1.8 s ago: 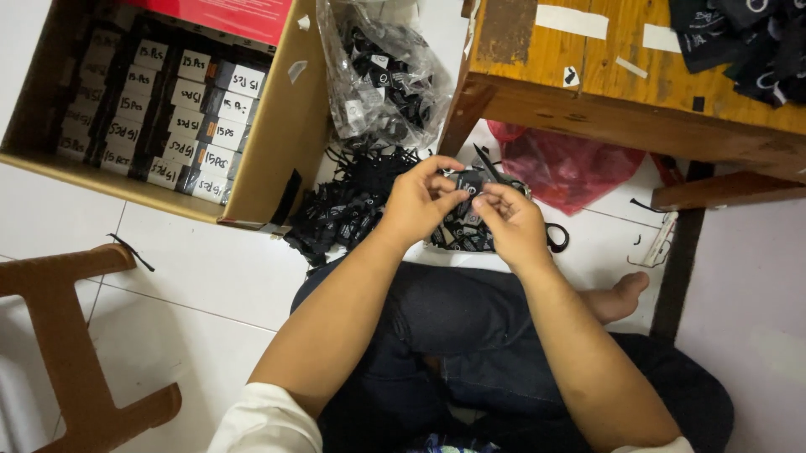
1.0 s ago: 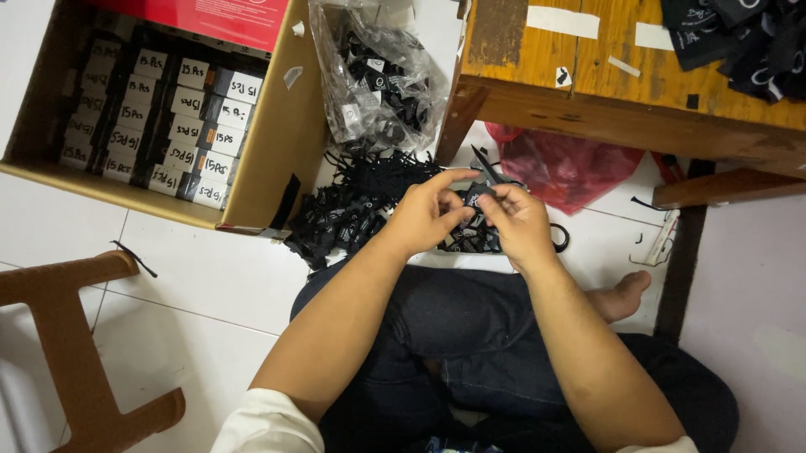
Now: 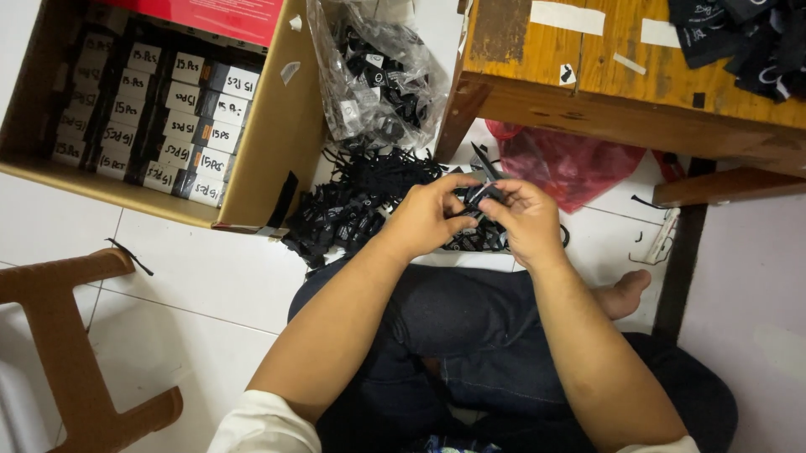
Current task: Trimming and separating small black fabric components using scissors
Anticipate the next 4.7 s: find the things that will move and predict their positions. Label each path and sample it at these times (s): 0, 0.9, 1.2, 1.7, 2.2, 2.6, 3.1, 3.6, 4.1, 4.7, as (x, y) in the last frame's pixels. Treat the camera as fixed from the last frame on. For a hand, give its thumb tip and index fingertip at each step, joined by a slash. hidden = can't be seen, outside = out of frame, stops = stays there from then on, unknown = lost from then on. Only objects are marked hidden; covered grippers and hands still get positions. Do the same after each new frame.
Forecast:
stack of black fabric labels: (471, 199) (469, 204) (468, 206) (468, 208) (468, 210) (461, 191) (459, 189) (451, 184) (458, 190) (463, 193)
black fabric label: hidden hidden hidden hidden hidden hidden hidden (470, 215) (477, 197) (472, 195)
left hand: (470, 228)/(476, 189) (473, 227)/(472, 198) (478, 224)/(476, 193) (473, 230)/(478, 217) (469, 241)/(478, 226) (463, 213)/(473, 188) (458, 211)/(465, 182) (451, 205)/(458, 178) (459, 214)/(463, 183) (458, 219)/(463, 180)
right hand: (480, 202)/(492, 187) (489, 193)/(493, 189) (488, 193)/(494, 188) (480, 202)/(489, 189) (477, 201)/(486, 188) (432, 236)/(435, 237) (440, 244)/(440, 241) (468, 230)/(464, 203) (478, 207)/(486, 169) (472, 209)/(493, 196)

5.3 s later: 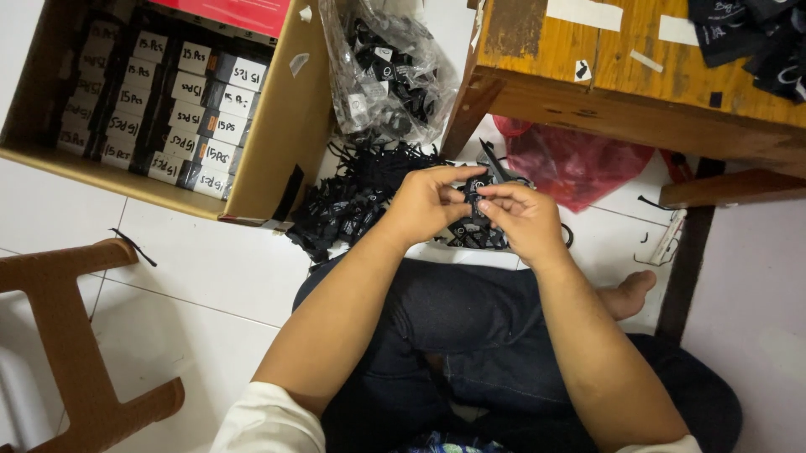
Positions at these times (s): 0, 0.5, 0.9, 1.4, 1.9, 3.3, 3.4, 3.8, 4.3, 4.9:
stack of black fabric labels: (474, 190) (476, 190) (480, 185) (480, 195) (479, 188) (460, 168) (459, 168) (462, 172) (472, 182) (479, 190)
black fabric label: hidden hidden hidden hidden hidden hidden (465, 220) (491, 195) (486, 189) hidden
left hand: (471, 213)/(480, 172) (468, 210)/(482, 171) (476, 208)/(481, 157) (478, 211)/(492, 176) (470, 202)/(479, 187) (458, 186)/(462, 160) (457, 185)/(461, 158) (458, 192)/(466, 162) (465, 203)/(477, 171) (468, 211)/(483, 170)
right hand: (482, 207)/(486, 193) (479, 202)/(484, 190) (481, 198)/(489, 186) (484, 197)/(490, 185) (484, 198)/(496, 191) (465, 234)/(467, 225) (470, 232)/(470, 210) (496, 202)/(508, 165) (488, 191)/(506, 166) (485, 187)/(504, 169)

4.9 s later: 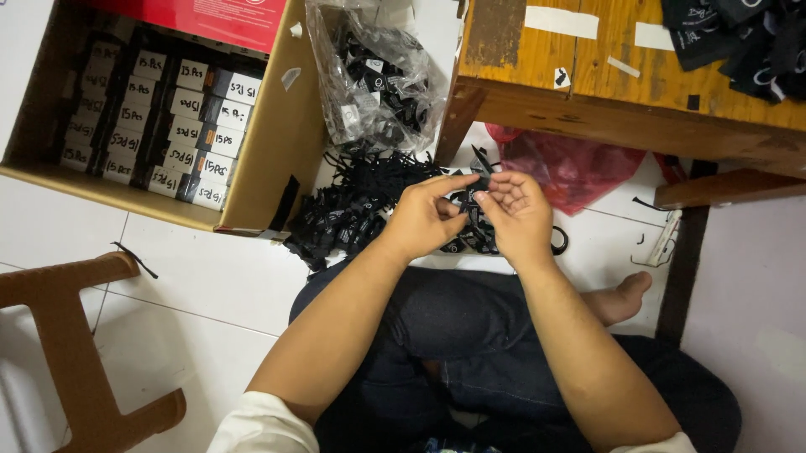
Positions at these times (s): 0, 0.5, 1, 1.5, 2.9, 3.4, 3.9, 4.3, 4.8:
stack of black fabric labels: (471, 198) (473, 197) (473, 200) (468, 211) (466, 230) (457, 201) (453, 192) (448, 187) (460, 191)
black fabric label: hidden hidden hidden hidden hidden hidden (465, 239) (470, 222) (479, 200)
left hand: (460, 219)/(474, 178) (461, 213)/(477, 177) (473, 220)/(477, 202) (463, 223)/(467, 197) (463, 247)/(458, 229) (456, 214)/(458, 191) (455, 208)/(456, 182) (447, 203)/(447, 181) (462, 212)/(468, 181)
right hand: (477, 194)/(496, 177) (482, 191)/(498, 176) (484, 194)/(502, 172) (492, 208)/(498, 178) (480, 223)/(489, 216) (492, 205)/(492, 192) (464, 246)/(470, 233) (471, 228)/(474, 220) (485, 203)/(490, 193)

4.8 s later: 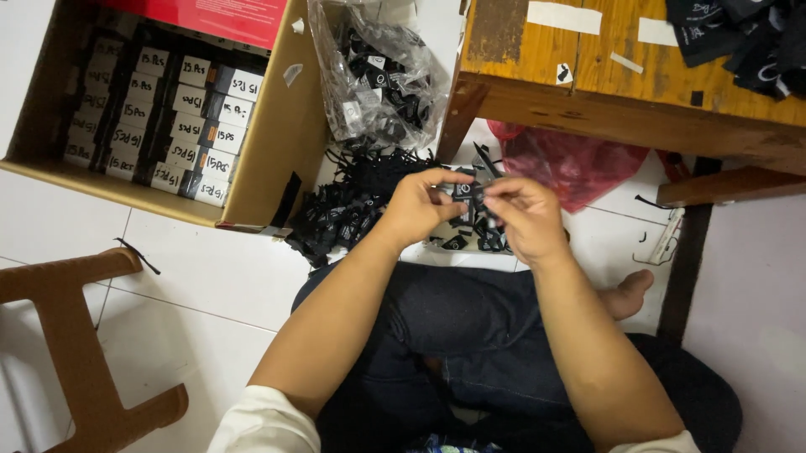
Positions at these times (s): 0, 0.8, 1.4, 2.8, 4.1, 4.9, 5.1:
left hand: (464, 210)/(469, 179) (466, 219)/(469, 178) (469, 221)/(475, 178) (452, 194)/(454, 177) (455, 200)/(462, 179) (463, 216)/(471, 183) (467, 218)/(476, 184)
right hand: (486, 201)/(492, 191) (474, 196)/(494, 178) (468, 198)/(491, 174) (457, 235)/(464, 200) (492, 211)/(489, 202) (476, 204)/(498, 187) (475, 203)/(497, 188)

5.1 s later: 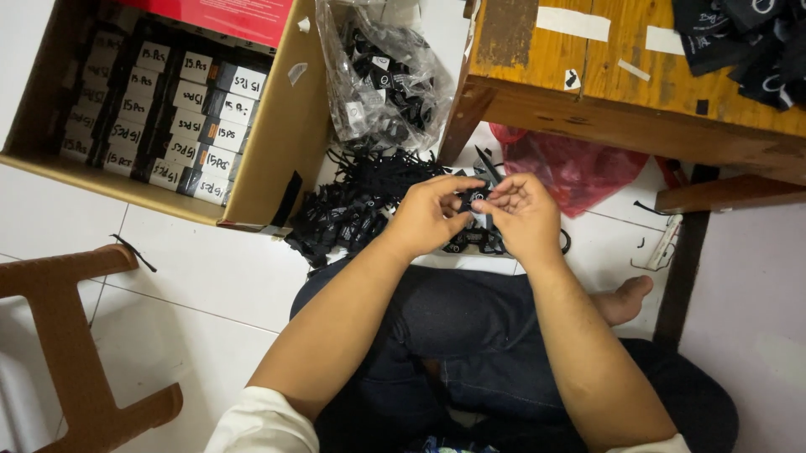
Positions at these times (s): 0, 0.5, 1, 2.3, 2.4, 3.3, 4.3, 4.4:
stack of black fabric labels: (471, 199) (472, 192) (472, 196) (456, 177) (458, 184) (469, 199) (469, 201) (466, 191)
black fabric label: hidden hidden hidden (497, 219) (505, 193) (473, 203) hidden hidden
left hand: (470, 217)/(479, 184) (465, 197)/(465, 192) (468, 216)/(475, 194) (455, 203)/(461, 168) (459, 208)/(466, 172) (467, 213)/(473, 175) (465, 210)/(473, 193) (460, 207)/(469, 189)
right hand: (477, 203)/(500, 188) (478, 204)/(498, 197) (485, 195)/(496, 191) (494, 209)/(502, 194) (505, 197)/(514, 186) (474, 197)/(480, 189) (477, 197)/(478, 184) (487, 191)/(485, 178)

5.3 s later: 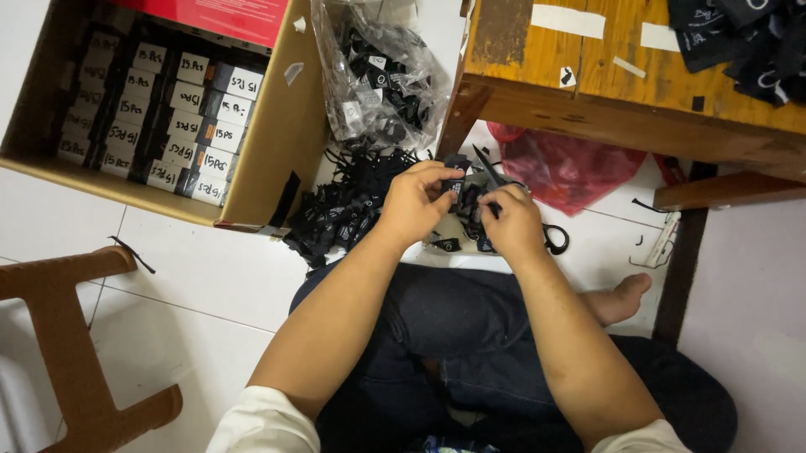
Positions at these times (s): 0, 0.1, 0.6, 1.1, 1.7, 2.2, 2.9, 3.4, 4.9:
stack of black fabric labels: (455, 177) (454, 177) (467, 188) (471, 196) (475, 194) (475, 194) (460, 193) (463, 193) (470, 196)
black fabric label: (491, 208) (493, 205) (476, 189) hidden hidden hidden hidden hidden hidden
black fabric label: hidden hidden hidden hidden hidden hidden (469, 228) (490, 194) (474, 198)
left hand: (451, 197)/(459, 176) (450, 196)/(458, 174) (460, 212)/(469, 182) (461, 218)/(469, 182) (469, 210)/(474, 188) (467, 221)/(472, 201) (459, 207)/(470, 181) (461, 213)/(473, 183) (467, 217)/(478, 183)
right hand: (485, 209)/(483, 204) (486, 207)/(482, 201) (482, 198)/(501, 186) (472, 199)/(492, 186) (471, 202)/(493, 170) (478, 198)/(492, 173) (468, 233)/(465, 226) (500, 198)/(504, 180) (473, 201)/(481, 195)

